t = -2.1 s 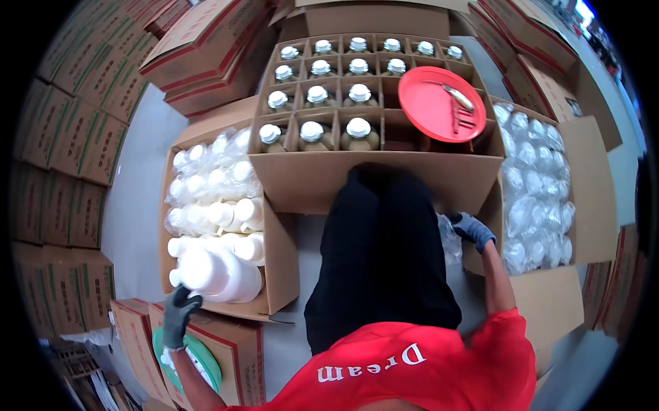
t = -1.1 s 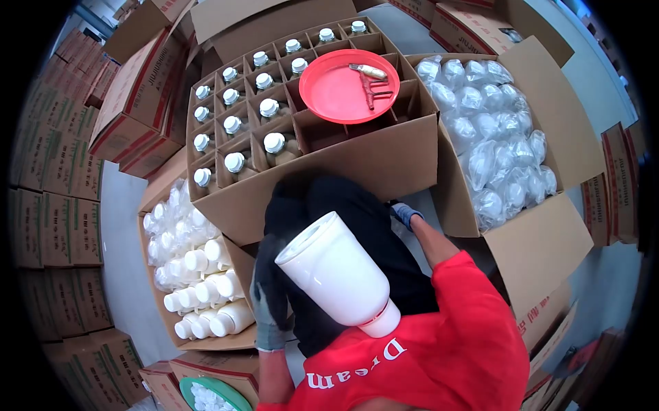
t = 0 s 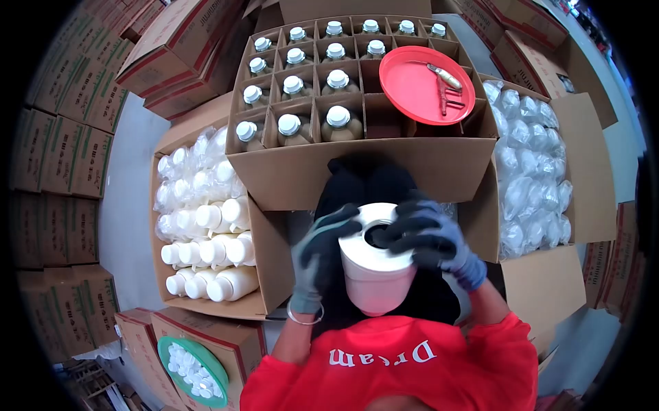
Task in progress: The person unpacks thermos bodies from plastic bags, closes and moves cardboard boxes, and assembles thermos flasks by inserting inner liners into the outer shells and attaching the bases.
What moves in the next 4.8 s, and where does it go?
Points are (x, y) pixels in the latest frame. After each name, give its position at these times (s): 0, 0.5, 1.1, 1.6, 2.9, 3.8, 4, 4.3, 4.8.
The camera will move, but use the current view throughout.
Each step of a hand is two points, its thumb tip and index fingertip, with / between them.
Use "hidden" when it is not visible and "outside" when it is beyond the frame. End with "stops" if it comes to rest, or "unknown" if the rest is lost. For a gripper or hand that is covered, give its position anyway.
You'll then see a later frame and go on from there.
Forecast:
white thermos shell with handle: (378, 273) (372, 265) (360, 259) (360, 259) (364, 264) (371, 280) (355, 287) (323, 285) (322, 283)
white round thermos base with black centre: (378, 237) (376, 216) (334, 166) (374, 149) (425, 86) stops
white thermos cup cap: (383, 314) (371, 317) (382, 310) (382, 310) (368, 318) (386, 324) (413, 309) (381, 297) (394, 287)
silver glass liner with white stopper: (340, 123) (340, 123) (340, 123) (340, 123) (340, 123) (339, 195) (298, 253) hidden hidden
left hand: (311, 242)/(324, 231) (300, 238)/(315, 223) (281, 173)/(323, 159) (369, 205)/(367, 154) (365, 225)/(378, 200) (327, 201)/(319, 145) (305, 269)/(288, 232) (306, 286)/(293, 261) (305, 287)/(299, 266)
right hand: (419, 241)/(412, 224) (419, 211)/(421, 189) (368, 224)/(345, 168) (366, 178)/(366, 124) (355, 109)/(355, 85) (418, 271)/(429, 222) (408, 331)/(426, 285) (403, 324)/(389, 305) (385, 320)/(382, 253)

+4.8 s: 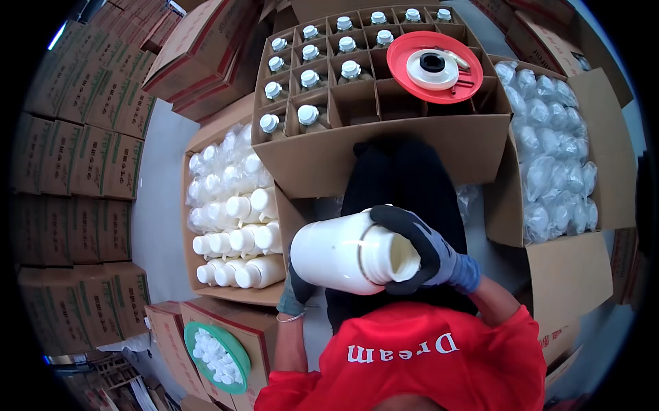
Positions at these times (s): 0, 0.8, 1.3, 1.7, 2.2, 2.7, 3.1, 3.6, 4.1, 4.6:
white thermos shell with handle: (336, 255) (316, 239) (318, 241) (325, 236) (326, 235) (337, 231) (391, 246) (395, 240) stops
white round thermos base with black centre: (432, 68) (432, 68) (432, 68) (432, 68) (432, 68) (432, 68) (432, 68) (382, 63) (349, 93) (352, 75)
white thermos cup cap: (405, 257) (403, 275) (403, 275) (390, 276) (377, 236) (409, 222) (393, 294) stops
silver glass liner with white stopper: hidden (358, 221) (364, 232) (379, 227) hidden hidden hidden (393, 221) stops
left hand: (326, 266)/(320, 246) (335, 263)/(323, 234) (327, 263)/(318, 239) (330, 259)/(322, 234) (340, 253)/(330, 225) (325, 250)/(319, 230) (393, 222)/(383, 211) (363, 103)/(372, 94) (332, 102)/(362, 83) (374, 112)/(356, 67)
right hand: (393, 289)/(387, 217) (353, 259)/(346, 187) (422, 273)/(405, 242) (397, 285)/(385, 259) (408, 243)/(408, 193) (422, 246)/(425, 194) (449, 166)/(450, 151) (400, 78)/(383, 50) (370, 107)/(366, 68) (353, 111)/(344, 61)

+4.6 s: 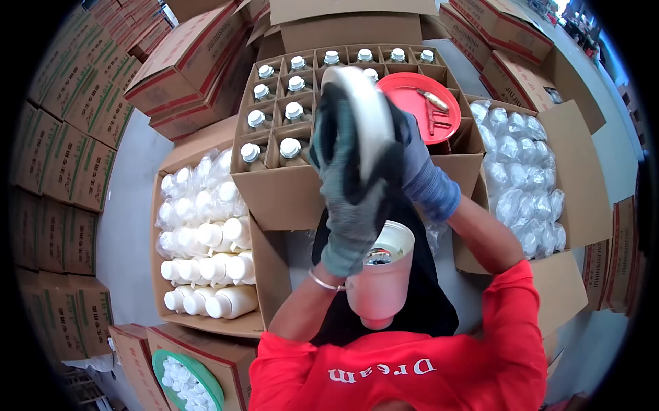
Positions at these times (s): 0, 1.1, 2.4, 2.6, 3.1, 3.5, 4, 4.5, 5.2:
white thermos shell with handle: (380, 277) (380, 289) (425, 266) (422, 283) (425, 249) (411, 237) (357, 220) (315, 239) (316, 256)
white round thermos base with black centre: (362, 121) (377, 256) (480, 269) (474, 280) (479, 251) (468, 236) (404, 195) (335, 213) (354, 253)
white thermos cup cap: (377, 322) (386, 324) (345, 256) (358, 303) (346, 244) (323, 229) hidden hidden hidden
red two-pronged wrench: (432, 118) (432, 118) (432, 118) (432, 118) (432, 118) (432, 118) (432, 118) (417, 115) (363, 229)
left hand: (378, 157)/(365, 113) (372, 291)/(380, 242) (419, 287)/(433, 260) (404, 264)/(410, 247) (420, 263)/(433, 245) (403, 248)/(414, 225) (307, 209)/(314, 201) (283, 222)/(287, 216) (318, 219)/(321, 218)
right hand: (357, 155)/(354, 105) (367, 236)/(354, 232) (450, 266)/(449, 241) (468, 254)/(463, 228) (461, 231)/(450, 215) (455, 211)/(434, 197) (416, 139)/(410, 131) (414, 109)/(409, 103) (392, 264)/(365, 271)

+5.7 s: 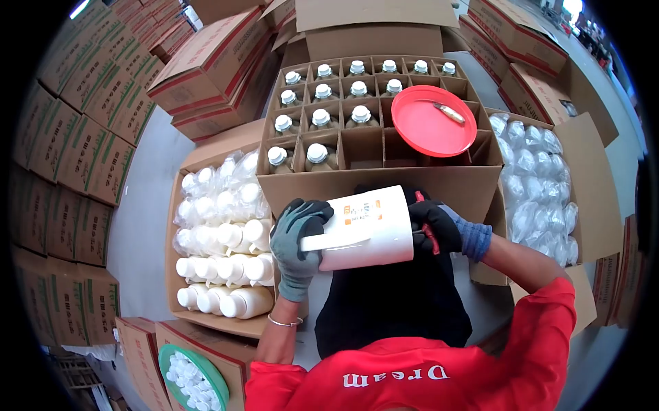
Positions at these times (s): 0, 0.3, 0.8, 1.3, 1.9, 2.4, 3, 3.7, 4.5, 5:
white thermos shell with handle: (360, 230) (340, 231) (356, 223) (320, 162) (395, 303) (395, 307) (395, 307) (395, 308) (368, 309) (435, 245)
white round thermos base with black centre: (408, 223) (376, 214) (402, 206) (355, 125) hidden hidden hidden hidden hidden hidden
white thermos cup cap: hidden hidden hidden (298, 216) (393, 241) (398, 251) (398, 251) (403, 254) (341, 246) (385, 194)
red two-pronged wrench: (426, 223) (420, 218) (419, 193) (447, 128) stops
clear plastic bag: hidden hidden hidden (550, 248) (521, 259) (536, 191) (360, 161) (386, 284) (369, 300) (446, 244)
left hand: (312, 222)/(319, 212) (305, 215)/(310, 210) (304, 218)/(312, 206) (292, 154)/(297, 142) (414, 289)/(407, 236) (396, 239)/(406, 196) (369, 155)/(372, 148) (363, 356)/(374, 341) (347, 299)/(349, 289) (415, 251)/(411, 236)
right hand: (412, 210)/(407, 222) (423, 222)/(409, 204) (408, 188)/(408, 193) (457, 127)/(460, 124) (517, 262)/(529, 254) (539, 173)/(532, 162) (402, 174)/(405, 131) (434, 336)/(433, 325) (507, 271)/(507, 266) (495, 268)/(491, 260)

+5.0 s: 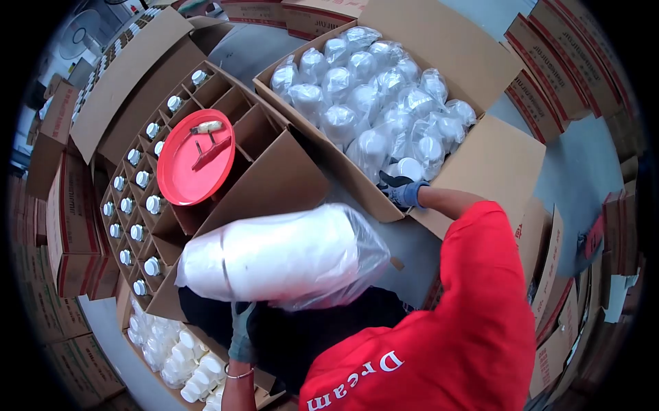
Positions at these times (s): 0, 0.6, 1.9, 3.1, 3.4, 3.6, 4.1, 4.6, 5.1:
white thermos shell with handle: (288, 257) (415, 159) (392, 195) stops
white thermos cup cap: (203, 266) (423, 142) (395, 189) stops
silver glass liner with white stopper: (155, 268) (155, 268) (155, 268) (155, 268) (155, 268) (155, 268) (155, 268) (142, 284) (199, 321)
clear plastic bag: (286, 258) (413, 159) (394, 189) stops
lavender thermos shell with handle: hidden (496, 139) (253, 335) (238, 344) (238, 344) (238, 344) (208, 358) (187, 367) (208, 374)
lavender round thermos base with black centre: hidden (486, 96) (254, 287) (200, 276) (167, 266) (192, 242) (190, 168) stops
lavender thermos cup cap: (409, 170) (502, 206) (281, 371) (284, 370) (284, 370) (284, 370) (244, 387) (214, 404) (237, 400)
left hand: (257, 295)/(250, 280) (387, 161)/(387, 159) (193, 346)/(197, 324) (161, 340)/(155, 305) (144, 333)/(143, 303) (195, 320)/(172, 303) (194, 319)/(179, 298) (136, 319)/(139, 290) (175, 341)/(153, 307)
right hand: (387, 201)/(378, 198) (517, 177)/(520, 159) (264, 275)/(252, 274) (174, 321)/(143, 272) (159, 300)/(134, 281) (172, 276)/(154, 255) (152, 259)/(135, 251) (130, 312)/(104, 294) (260, 326)/(236, 290)

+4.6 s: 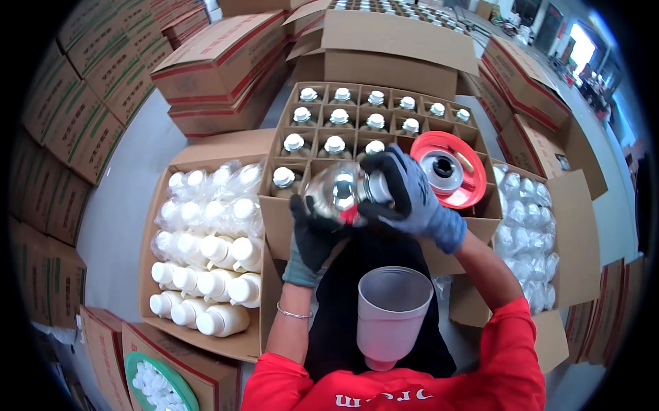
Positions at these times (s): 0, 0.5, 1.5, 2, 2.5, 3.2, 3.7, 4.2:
silver glass liner with white stopper: (343, 191) (375, 275) (371, 305) (369, 317) (360, 303) (354, 327) hidden hidden
lavender thermos shell with handle: (392, 313) (413, 333) (352, 341) (342, 328) (340, 327) (316, 319) (317, 316) (340, 313)
lavender thermos cup cap: (380, 364) (427, 369) (435, 356) (434, 362) (434, 362) (386, 350) (399, 329) (412, 310)
left hand: (298, 203)/(330, 190) (379, 277)/(378, 230) (313, 337)/(308, 312) (323, 340)/(316, 313) (319, 335)/(314, 311) (315, 325)/(309, 301) stops
right hand: (364, 210)/(368, 166) (435, 321)/(445, 285) (416, 378)/(423, 327) (399, 354)/(408, 297) (393, 348)/(400, 291) (392, 359)/(386, 328) (399, 363)/(429, 316) (423, 331)/(430, 279)

